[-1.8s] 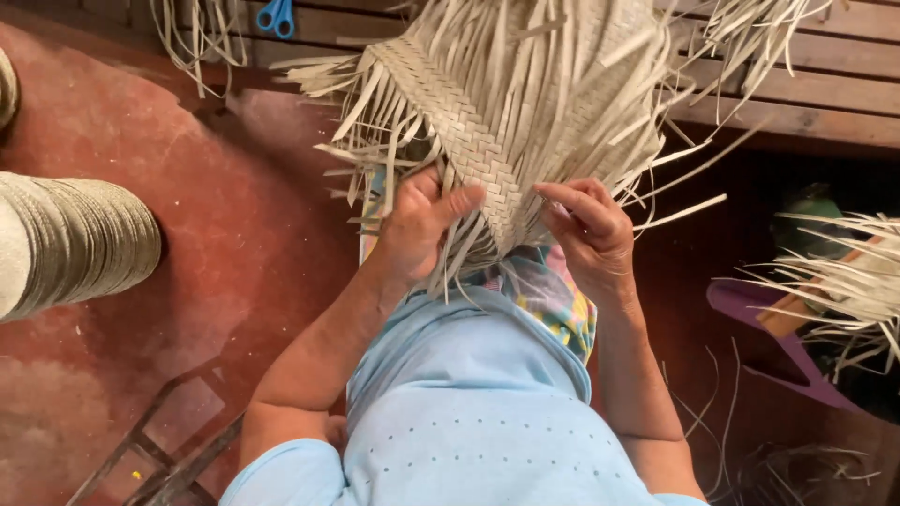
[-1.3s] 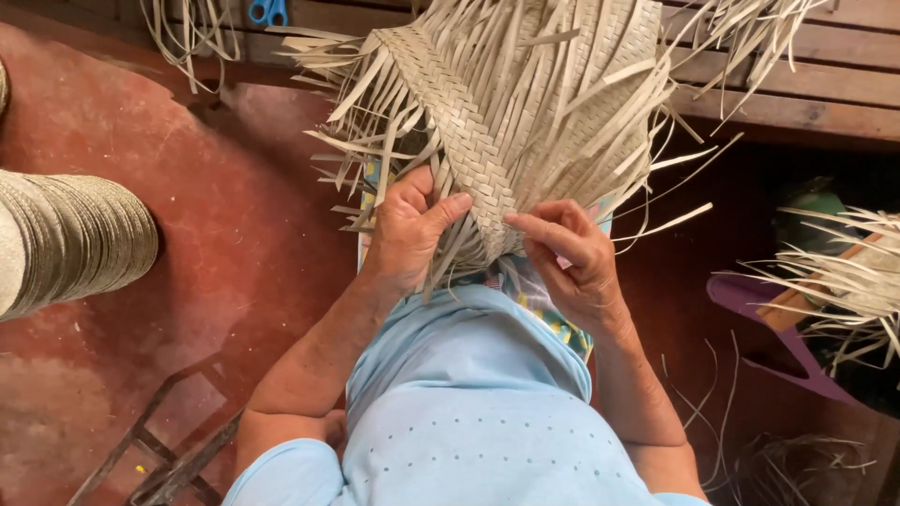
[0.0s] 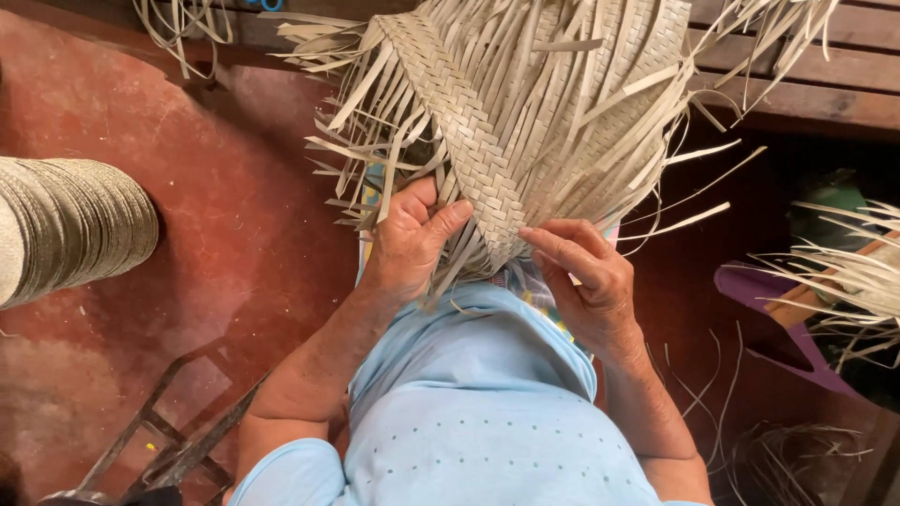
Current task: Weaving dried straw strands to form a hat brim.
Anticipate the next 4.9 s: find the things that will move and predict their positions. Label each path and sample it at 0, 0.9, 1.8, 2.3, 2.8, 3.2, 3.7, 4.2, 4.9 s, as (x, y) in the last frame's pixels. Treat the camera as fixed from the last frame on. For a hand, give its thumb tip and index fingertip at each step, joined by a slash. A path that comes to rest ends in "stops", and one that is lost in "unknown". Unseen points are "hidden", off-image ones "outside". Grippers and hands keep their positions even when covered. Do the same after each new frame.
left hand: (474, 202)/(476, 185) (463, 199)/(462, 177) (471, 197)/(467, 184) (470, 193)/(463, 179) (487, 224)/(466, 185) (473, 213)/(465, 213) (480, 215)/(468, 224) (481, 199)/(474, 206) (488, 218)/(478, 212)
right hand: (537, 252)/(523, 234) (546, 251)/(533, 232) (540, 255)/(530, 240) (538, 252)/(523, 237) (539, 246)/(526, 230) (526, 251)/(511, 238) (527, 249)/(504, 237) (524, 246)/(501, 234) (510, 247)/(498, 235)

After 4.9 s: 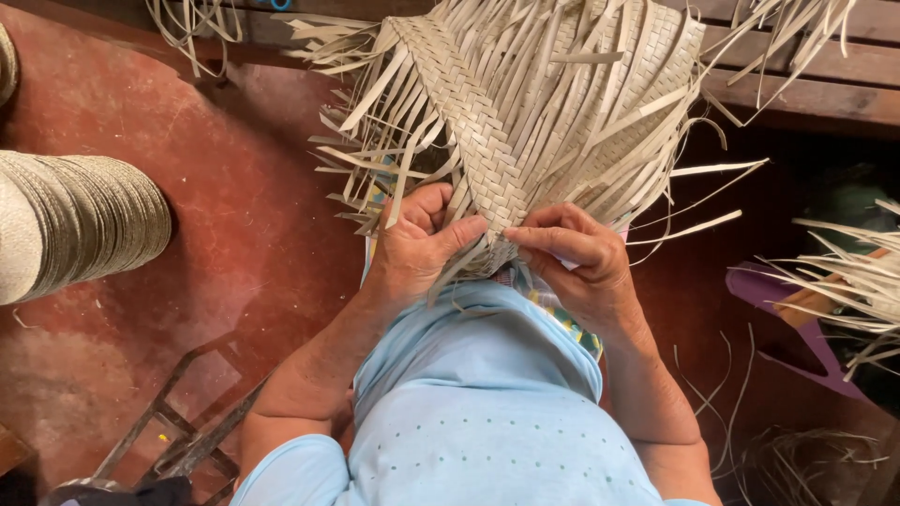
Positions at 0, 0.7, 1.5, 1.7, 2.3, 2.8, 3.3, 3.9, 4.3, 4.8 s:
left hand: (495, 220)/(485, 213) (503, 241)/(492, 213) (489, 229)/(490, 216) (510, 232)/(498, 218) (480, 210)/(484, 184) (492, 237)/(498, 230) (491, 255)/(494, 252) (489, 231)/(486, 224) (482, 221)/(482, 219) (486, 221)/(485, 216)
right hand: (516, 249)/(505, 237) (517, 249)/(507, 232) (522, 243)/(510, 230) (518, 243)/(512, 226) (522, 238)/(520, 221) (528, 236)/(526, 219) (524, 235)/(520, 219) (519, 238)/(515, 221) stops

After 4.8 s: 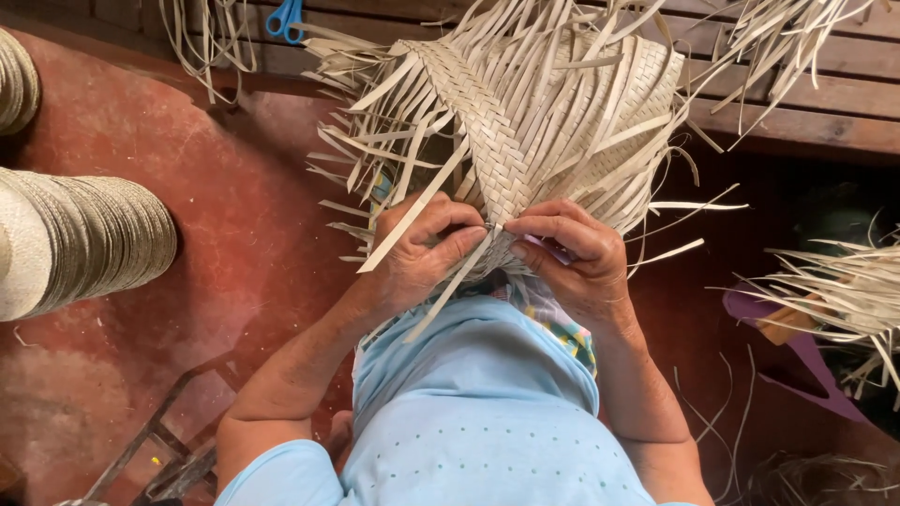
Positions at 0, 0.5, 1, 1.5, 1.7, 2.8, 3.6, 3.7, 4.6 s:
small purple-handled awl: (554, 249) (559, 251) (558, 249) hidden hidden hidden hidden hidden (538, 240)
left hand: (485, 227)/(484, 222) (486, 222)/(491, 220) (493, 226)/(494, 211) (487, 218)/(493, 202) (488, 212)/(478, 197) (496, 231)/(478, 217) stops
right hand: (508, 246)/(509, 228) (512, 242)/(508, 226) (509, 242)/(508, 224) (508, 234)/(498, 220) (518, 237)/(495, 220) (551, 257)/(522, 235) (564, 290)/(539, 269) (565, 291)/(539, 271) (509, 229)/(516, 226)

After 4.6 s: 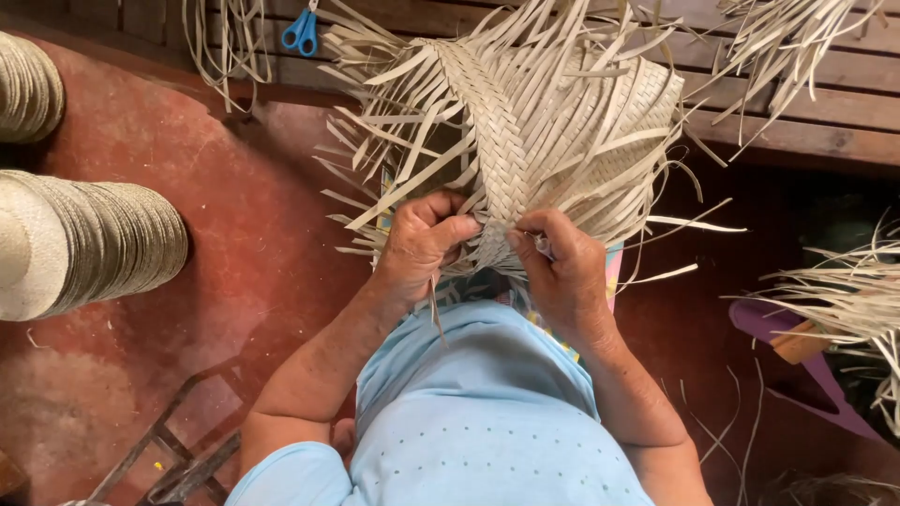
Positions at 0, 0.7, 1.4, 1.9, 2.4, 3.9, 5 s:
partly woven straw hat: (515, 143) (509, 144) (499, 151) (497, 154) (499, 155) (507, 150) (508, 145)
small purple-handled awl: (540, 245) (527, 241) (496, 248) (491, 251) (499, 246) (531, 255) hidden
left hand: (484, 221)/(479, 217) (460, 213)/(467, 212) (457, 224)/(440, 233) (444, 239)/(449, 243) (457, 249)/(452, 235) (480, 253)/(459, 239) (458, 216)/(453, 236)
right hand: (513, 233)/(519, 230) (494, 235)/(487, 226) (484, 248)/(467, 230) (482, 253)/(464, 239) (487, 251)/(472, 238) (489, 271)/(483, 257) (529, 262)/(509, 239)

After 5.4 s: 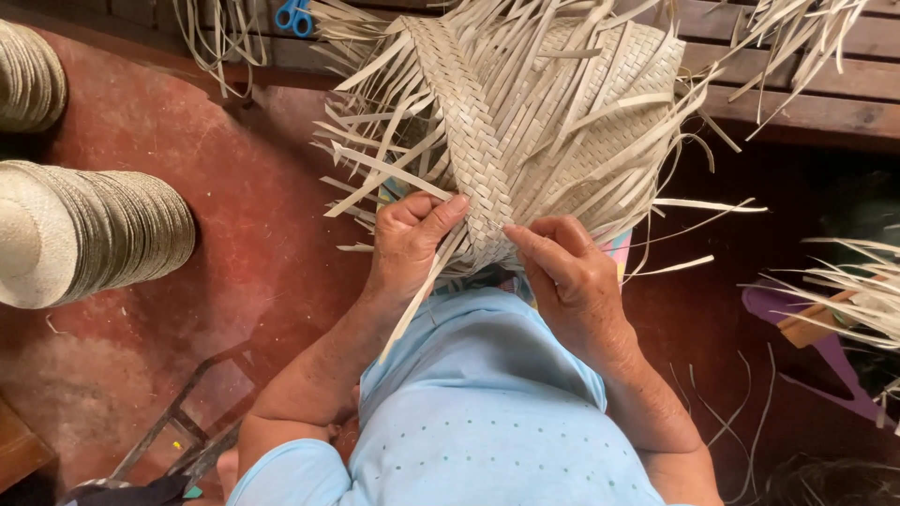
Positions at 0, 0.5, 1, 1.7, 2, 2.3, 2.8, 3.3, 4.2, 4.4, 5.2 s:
small purple-handled awl: hidden hidden hidden (568, 262) (548, 250) (546, 248) (540, 245) (542, 240) (538, 238) (540, 239) (547, 244)
left hand: (462, 203)/(459, 219) (464, 210)/(458, 224) (461, 218)/(456, 228) (489, 220)/(469, 239) (467, 226)/(464, 231) (472, 229)/(498, 216) (486, 236)/(499, 203) (484, 227)/(485, 220) (485, 231)/(480, 225) (485, 233)/(481, 228) (490, 226)/(484, 219)
right hand: (527, 246)/(505, 226) (526, 254)/(504, 238) (522, 249)/(503, 229) (525, 248)/(520, 236) (506, 242)/(502, 229) stops

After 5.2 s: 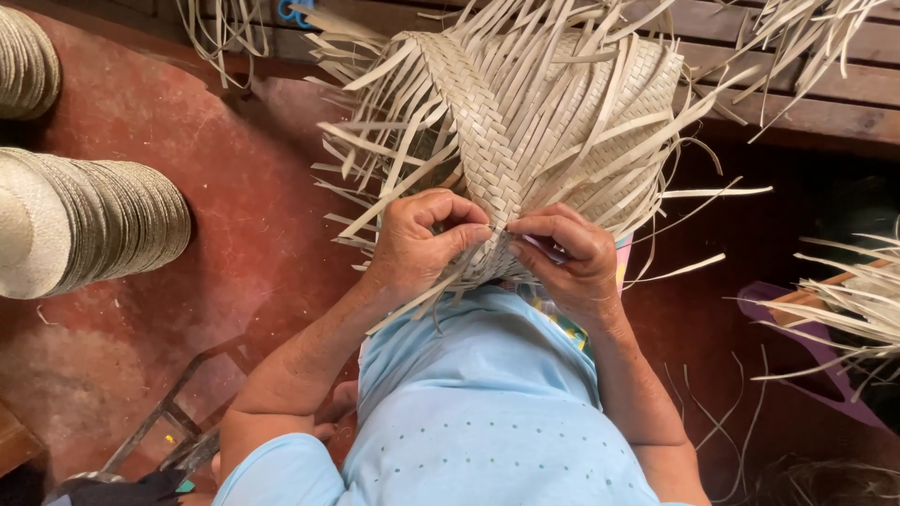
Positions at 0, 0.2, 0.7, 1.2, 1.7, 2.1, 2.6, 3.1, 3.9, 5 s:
left hand: (494, 229)/(488, 223) (493, 225)/(488, 220) (485, 216)/(461, 185) (484, 223)/(463, 233) (467, 203)/(457, 231) (489, 223)/(473, 223) (467, 202)/(446, 236) (456, 191)/(442, 230) (462, 198)/(444, 236) (452, 224)/(502, 181)
right hand: (507, 245)/(508, 228) (508, 241)/(501, 230) (534, 247)/(499, 219) (536, 263)/(505, 236) (590, 299)/(561, 275) (579, 291)/(572, 258) (540, 249)/(522, 237) (528, 254)/(519, 241) (529, 252)/(514, 246) (514, 255)/(518, 238)

